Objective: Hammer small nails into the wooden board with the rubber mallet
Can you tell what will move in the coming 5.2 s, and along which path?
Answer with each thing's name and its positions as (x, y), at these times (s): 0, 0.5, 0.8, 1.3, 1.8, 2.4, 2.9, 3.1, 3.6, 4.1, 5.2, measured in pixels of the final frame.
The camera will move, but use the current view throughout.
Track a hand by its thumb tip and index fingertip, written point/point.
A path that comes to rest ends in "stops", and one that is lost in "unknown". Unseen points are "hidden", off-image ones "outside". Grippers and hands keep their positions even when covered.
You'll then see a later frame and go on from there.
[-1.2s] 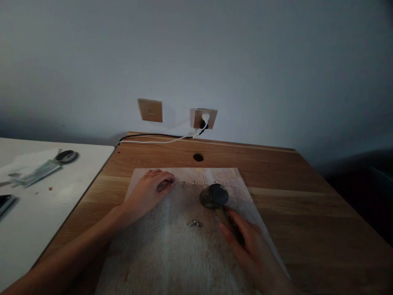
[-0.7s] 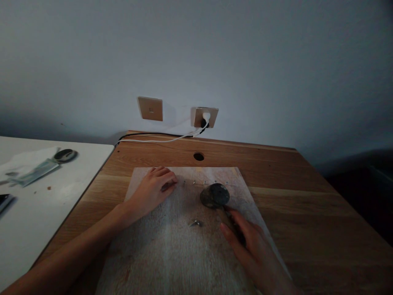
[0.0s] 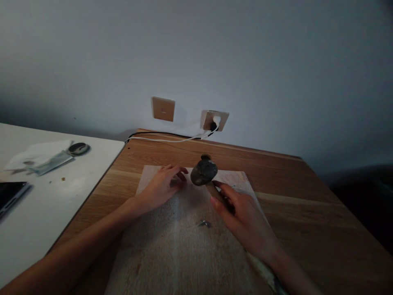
black rubber mallet with pale handle: (215, 192) (205, 194) (230, 207) (234, 214) (232, 214) (197, 192) (230, 217) (231, 219) (232, 218) (221, 215) (238, 247)
small metal nail: hidden hidden hidden (206, 221) (206, 221) hidden hidden hidden (167, 182) (169, 183) (169, 179)
left hand: (180, 182)/(187, 176) (183, 189)/(178, 182) (205, 228)/(207, 227) (176, 180)/(180, 181) (174, 183)/(176, 185) (177, 188)/(177, 166) (209, 234)/(213, 229) (213, 238)/(211, 236) (163, 181)/(169, 184) (166, 183)/(171, 185) (167, 185)/(166, 168)
right hand: (211, 197)/(206, 187) (201, 196)/(198, 193) (221, 212)/(217, 202) (227, 221)/(221, 214) (224, 222)/(220, 215) (192, 195)/(188, 191) (225, 222)/(221, 214) (227, 225)/(223, 215) (226, 225)/(222, 218) (216, 222)/(212, 212) (233, 245)/(229, 238)

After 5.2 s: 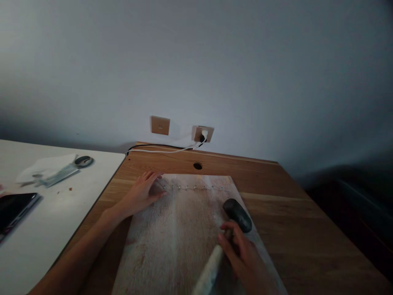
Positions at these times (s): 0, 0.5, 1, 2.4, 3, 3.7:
black rubber mallet with pale handle: (226, 238) (234, 229) stops
pale wooden board: (192, 229) (192, 229) (273, 219) (260, 221) (206, 223) (210, 225)
left hand: (165, 190)/(164, 176) (158, 223)/(156, 199) (253, 221)/(253, 205) (220, 181)/(217, 175) (181, 187)/(184, 183) (186, 186)/(191, 182)
right hand: (221, 234)/(218, 231) (250, 265)/(246, 246) (358, 251)/(349, 241) (360, 278)/(345, 267) (286, 223)/(274, 220) (229, 186)/(232, 185)

